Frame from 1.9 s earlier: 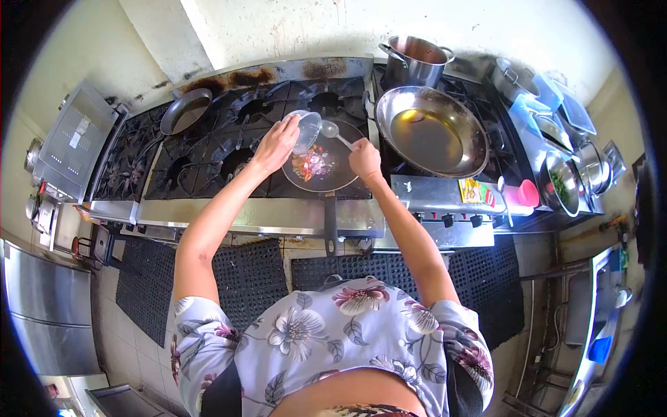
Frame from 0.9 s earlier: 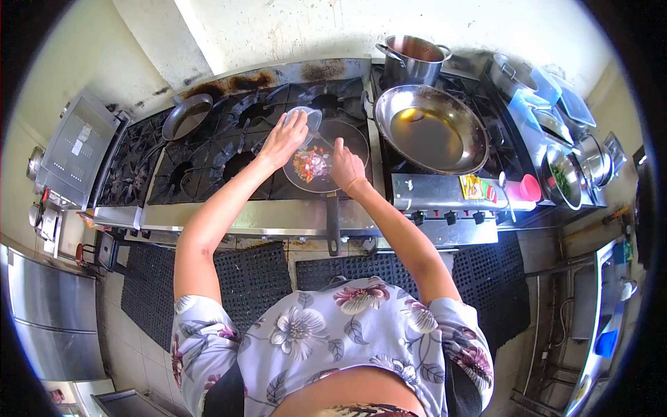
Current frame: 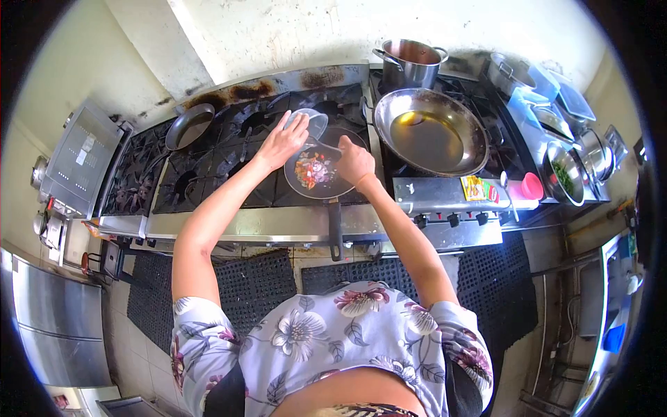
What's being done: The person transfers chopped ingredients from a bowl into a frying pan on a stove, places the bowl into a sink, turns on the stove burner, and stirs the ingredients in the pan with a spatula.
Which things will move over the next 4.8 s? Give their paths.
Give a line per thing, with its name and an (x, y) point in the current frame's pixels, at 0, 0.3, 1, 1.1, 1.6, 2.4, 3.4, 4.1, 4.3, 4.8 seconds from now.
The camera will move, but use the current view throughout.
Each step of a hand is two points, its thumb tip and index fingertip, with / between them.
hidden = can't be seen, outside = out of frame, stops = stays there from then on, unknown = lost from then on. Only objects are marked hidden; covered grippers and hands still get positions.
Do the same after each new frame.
clear plastic bowl: (310, 127) (311, 128) (313, 126) (315, 133) (294, 135) (288, 140) (292, 134) (293, 133) (292, 133) (326, 150)
metal spoon: (328, 147) (331, 144) (343, 145) (339, 146) (338, 146) (319, 140) (313, 131) (322, 146) (337, 152) (385, 177)
left hand: (296, 138)/(299, 131) (298, 138)/(301, 130) (298, 139)/(303, 127) (304, 143)/(308, 134) (285, 147)/(289, 134) (286, 159)/(274, 150) (284, 152)/(275, 146) (283, 150)/(279, 143) (284, 152)/(281, 137) (326, 171)/(308, 164)
right hand: (344, 157)/(344, 145) (345, 156)/(345, 144) (356, 152)/(358, 149) (349, 152)/(353, 149) (349, 164)/(353, 152) (337, 151)/(336, 140) (323, 143)/(320, 131) (340, 150)/(334, 144) (353, 161)/(349, 156) (396, 199)/(393, 196)

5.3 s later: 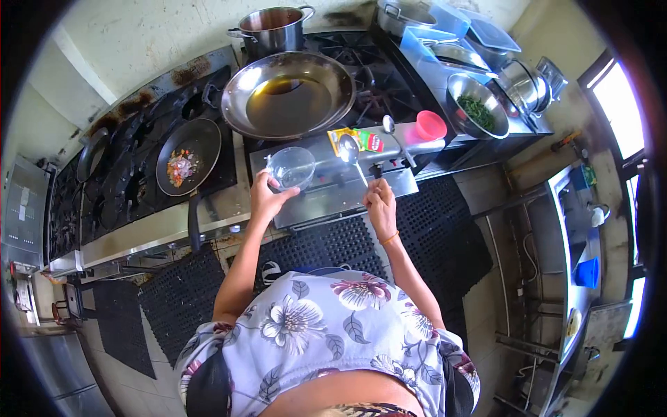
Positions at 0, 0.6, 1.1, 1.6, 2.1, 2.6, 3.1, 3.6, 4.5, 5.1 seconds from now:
clear plastic bowl: (291, 169) (374, 149) (425, 118) (493, 133) (535, 151) (566, 180) (577, 204) (565, 210) (561, 210) hidden
metal spoon: (359, 169) (400, 154) (438, 134) (500, 138) (542, 150) (573, 186) (582, 209) (569, 213) (561, 213) (587, 190)
left hand: (295, 191)/(273, 186) (376, 173)/(358, 159) (421, 135)/(412, 118) (490, 148)/(485, 131) (537, 165)/(538, 147) (563, 191)/(563, 185) (571, 203)/(571, 199) (577, 211)/(576, 206) (572, 201)/(571, 196) (564, 197)/(562, 193)
right hand: (371, 194)/(370, 193) (414, 168)/(416, 171) (447, 138)/(452, 138) (505, 148)/(506, 155) (544, 163)/(543, 170) (569, 192)/(566, 197) (578, 213)/(575, 217) (567, 217)/(566, 222) (564, 215)/(563, 220) (585, 192)/(580, 191)

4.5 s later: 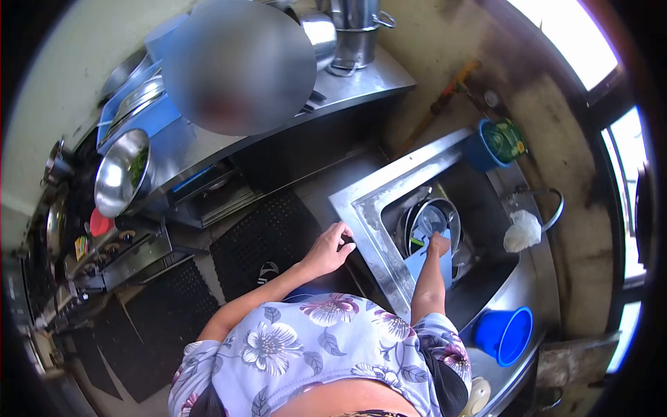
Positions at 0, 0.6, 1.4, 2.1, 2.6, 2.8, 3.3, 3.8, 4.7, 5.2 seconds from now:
metal spoon: (429, 228) (450, 190) (88, 326) (68, 281) (64, 270) stops
left hand: (353, 246)/(349, 234) (280, 256)/(273, 247) (125, 346)/(125, 346) (81, 316)/(82, 317) (70, 306)/(71, 306) (69, 310)/(70, 310) (50, 300)/(54, 299) (53, 297)/(55, 302) (52, 301)/(54, 306) (46, 297)/(47, 301)
right hand: (436, 233)/(438, 241) (440, 199)/(431, 196) (96, 331)/(97, 330) (70, 288)/(72, 289) (65, 272)/(66, 275) (64, 269)/(66, 270) (64, 268)/(68, 270) (65, 268)/(68, 270) (61, 272)/(64, 276) (49, 295)/(54, 300)

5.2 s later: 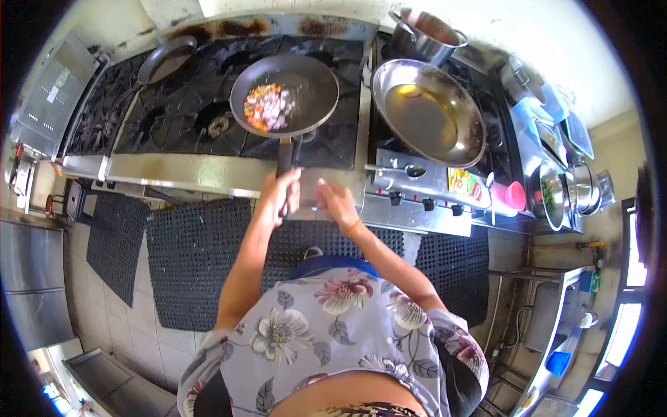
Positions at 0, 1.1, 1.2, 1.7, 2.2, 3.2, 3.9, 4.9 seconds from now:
black frying pan with chopped vegetables: (285, 96) (290, 95) (290, 95) (294, 89) (296, 97) (311, 96) (309, 111) (309, 112)
left hand: (299, 173)/(292, 184) (303, 176)/(297, 179) (303, 176)/(296, 179) (304, 171)/(297, 174) (310, 174)/(305, 180) (318, 178)/(315, 181) (317, 186)/(312, 188) (327, 181)/(323, 185)
right hand: (321, 180)/(317, 196) (331, 196)/(326, 208) (332, 196)/(327, 208) (333, 200)/(329, 213) (335, 200)/(330, 213) (352, 200)/(347, 212) (422, 179)/(418, 192) (490, 213)/(488, 213)

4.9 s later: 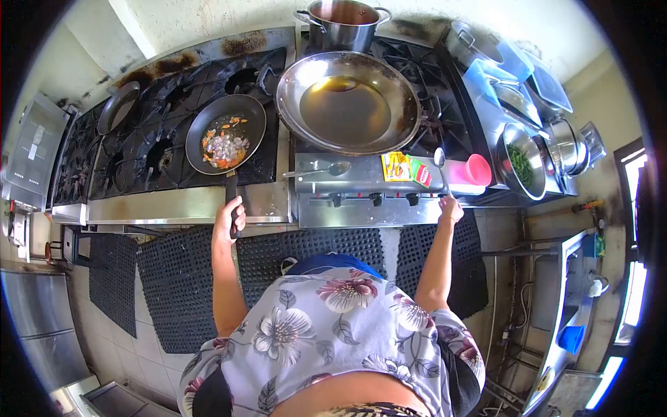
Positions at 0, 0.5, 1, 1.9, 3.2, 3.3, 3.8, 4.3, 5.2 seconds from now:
long metal serving spoon: (443, 175) (424, 107) (338, 109) (303, 104) (232, 125) (236, 122) (247, 115) (243, 133) (207, 158)
left hand: (239, 198)/(238, 203) (239, 197)/(238, 204) (239, 199)/(237, 210) (239, 207)/(238, 212) (231, 221)/(227, 233) (226, 211)/(223, 223) (226, 209)/(223, 215) (227, 209)/(224, 216) (211, 208)/(225, 215)
right hand: (449, 195)/(449, 195) (436, 135)/(435, 130) (356, 111)/(356, 114) (335, 101)/(330, 103) (270, 124)/(266, 121) (276, 124)/(271, 122) (293, 116)/(285, 113) (280, 137)/(275, 130) (221, 152)/(219, 144)

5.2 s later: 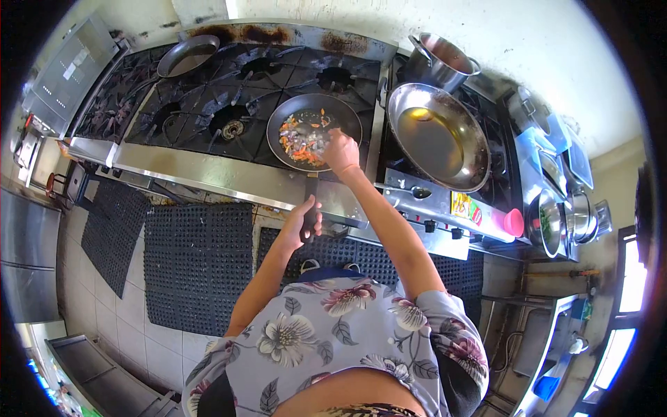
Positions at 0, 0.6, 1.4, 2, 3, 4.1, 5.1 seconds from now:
long metal serving spoon: (322, 145) (357, 169) (353, 207) stops
left hand: (310, 196)/(318, 207) (296, 194)/(318, 209) (278, 257)/(301, 263) (305, 309)/(307, 311) (313, 324)/(313, 321) stops
right hand: (330, 144)/(331, 135) (377, 188)/(373, 182) (374, 206)/(373, 206) (369, 235)/(366, 239) (319, 218)/(317, 216) stops

